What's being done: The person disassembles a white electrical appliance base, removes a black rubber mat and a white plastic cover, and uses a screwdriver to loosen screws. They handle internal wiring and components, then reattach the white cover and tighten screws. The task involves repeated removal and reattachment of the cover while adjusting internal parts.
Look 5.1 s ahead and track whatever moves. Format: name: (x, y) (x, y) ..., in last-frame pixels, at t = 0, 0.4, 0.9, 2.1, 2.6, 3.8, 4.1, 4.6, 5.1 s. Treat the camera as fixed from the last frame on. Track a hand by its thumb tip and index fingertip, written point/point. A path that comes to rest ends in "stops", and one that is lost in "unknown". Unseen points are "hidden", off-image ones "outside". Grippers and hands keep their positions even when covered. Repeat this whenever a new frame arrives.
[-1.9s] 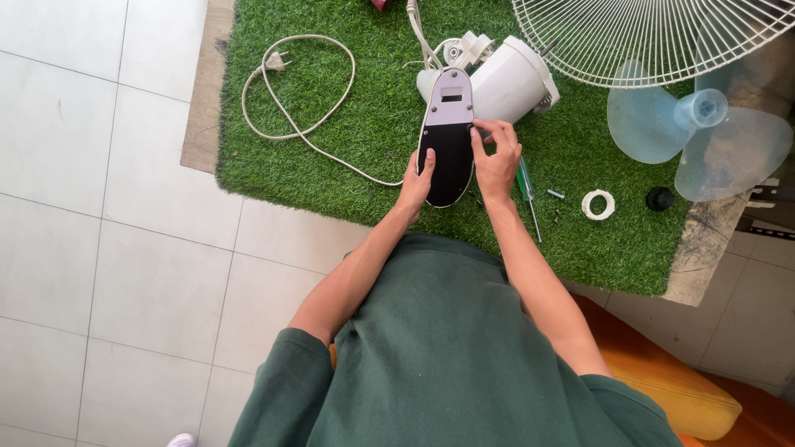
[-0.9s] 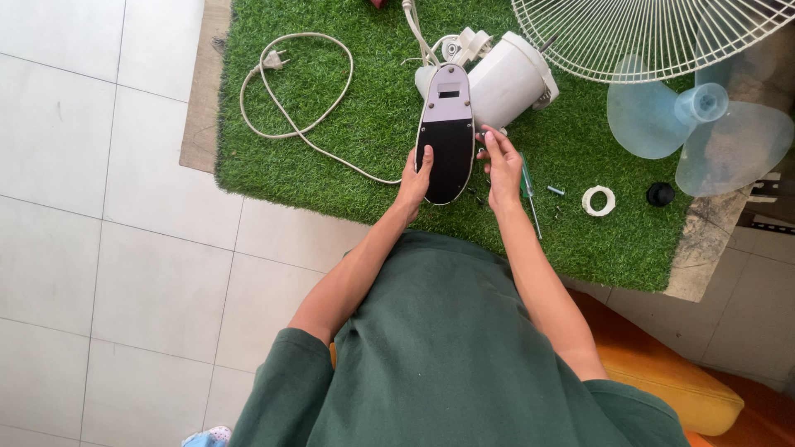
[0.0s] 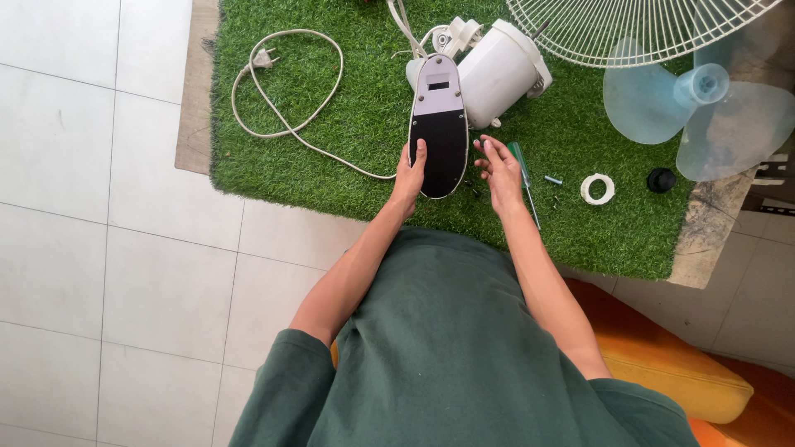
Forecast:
small dark screw: (481, 140) (486, 145) (480, 155) (478, 165) (480, 164) (483, 161) hidden hidden hidden
right hand: (487, 145)/(481, 138) (491, 147)/(484, 142) (483, 156)/(477, 153) (479, 171)/(481, 161) (485, 170)/(480, 160) (487, 167)/(486, 158) (483, 168)/(489, 162) (487, 160)/(490, 156) (483, 157)/(488, 151)

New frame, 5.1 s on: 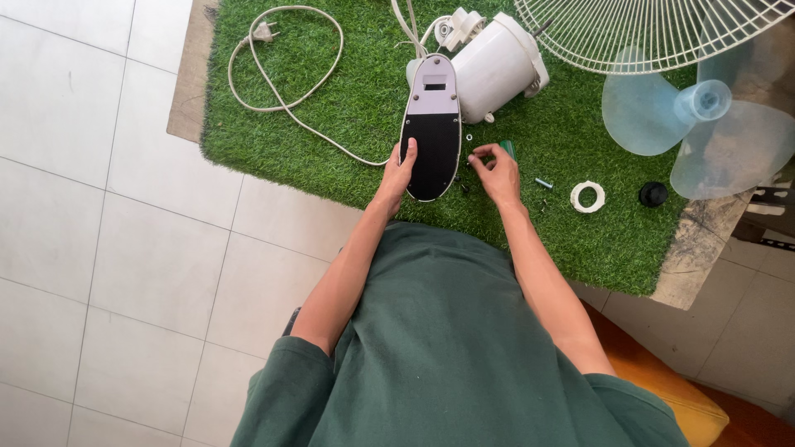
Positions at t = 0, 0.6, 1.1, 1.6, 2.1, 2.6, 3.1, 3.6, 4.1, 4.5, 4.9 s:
small dark screw: (453, 97) (453, 102) (452, 99) (452, 101) (453, 101) (452, 103) (451, 103) (481, 132) (465, 156) (461, 162) hidden
right hand: (471, 160)/(477, 154) (449, 105)/(464, 102) (448, 102)/(458, 102) (448, 109)/(452, 97) (449, 107)/(456, 95) (443, 107)/(457, 100) (447, 110)/(454, 102) (478, 135)/(483, 128) (466, 159)/(469, 155) (461, 165)/(465, 160) (476, 140)/(481, 145)

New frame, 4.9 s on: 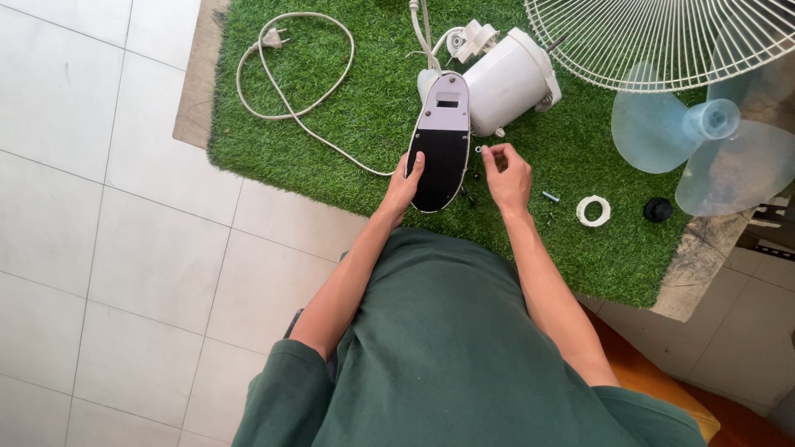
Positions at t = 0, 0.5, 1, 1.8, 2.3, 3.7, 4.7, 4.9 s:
small dark screw: (429, 113) (429, 113) (426, 114) (426, 115) (428, 115) (429, 113) (449, 125) (482, 137)
right hand: (483, 149)/(488, 154) (430, 124)/(440, 114) (422, 120)/(433, 116) (422, 119)/(432, 114) (427, 122)/(432, 106) (427, 123)/(432, 103) (446, 130)/(456, 117) (481, 143)/(491, 131)

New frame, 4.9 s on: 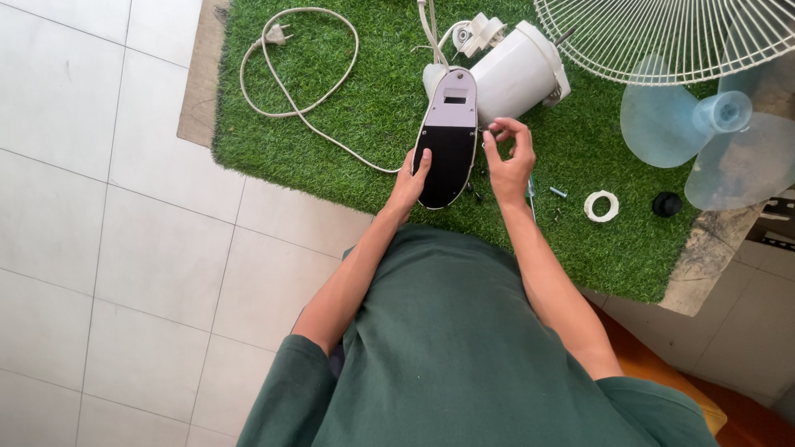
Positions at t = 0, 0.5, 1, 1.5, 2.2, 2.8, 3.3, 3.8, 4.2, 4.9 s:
small dark screw: (488, 130) (473, 172) hidden hidden hidden hidden hidden hidden hidden hidden
small dark screw: (461, 76) (461, 76) (461, 76) (461, 76) (457, 73) (455, 75) (456, 74) (453, 76) (472, 80) (475, 177)
right hand: (486, 137)/(497, 125) (473, 177)/(480, 164) (491, 164)/(495, 159) (493, 107)/(499, 98) (451, 81)/(463, 75) (449, 83)/(458, 74) (457, 83)/(457, 72) (450, 87)/(455, 73) (467, 87)/(476, 75) (475, 184)/(480, 171)

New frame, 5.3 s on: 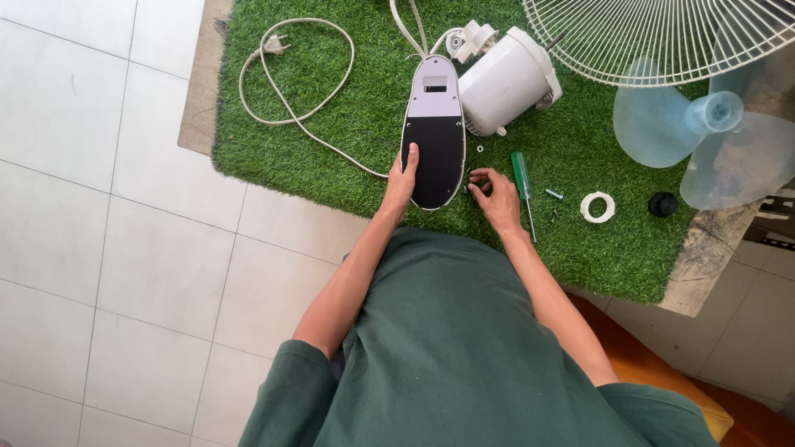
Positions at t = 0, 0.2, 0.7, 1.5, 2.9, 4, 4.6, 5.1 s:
black rubber mat: (434, 159) (434, 159) (437, 155) (437, 154) (438, 160) (448, 163) (468, 172) (538, 175)
right hand: (470, 187)/(474, 175) (474, 174)/(476, 167) (452, 164)/(472, 141) (452, 184)/(468, 145) (458, 165)/(467, 157) (474, 170)/(479, 173) (496, 174)/(496, 170) (560, 186)/(554, 186)

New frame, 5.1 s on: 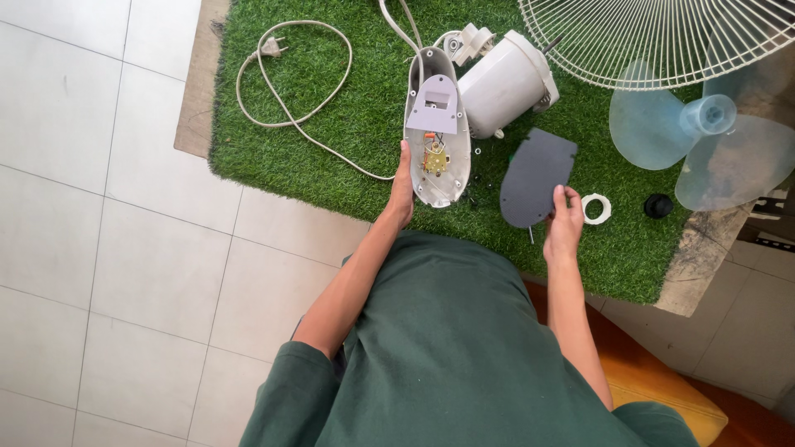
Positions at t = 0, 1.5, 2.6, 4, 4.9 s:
black rubber mat: (538, 178) (568, 157) stops
white plastic slotted cover: (435, 106) (430, 109) (439, 123) (526, 184) (558, 217)
left hand: (403, 146)/(420, 143) (411, 147)/(422, 141) (422, 153)/(424, 145) (426, 154)/(424, 146) (414, 148)/(421, 145)
right hand: (560, 188)/(554, 189) (444, 138)/(451, 91) (457, 114)/(457, 103) (532, 194)/(536, 192) (577, 221)/(572, 221)

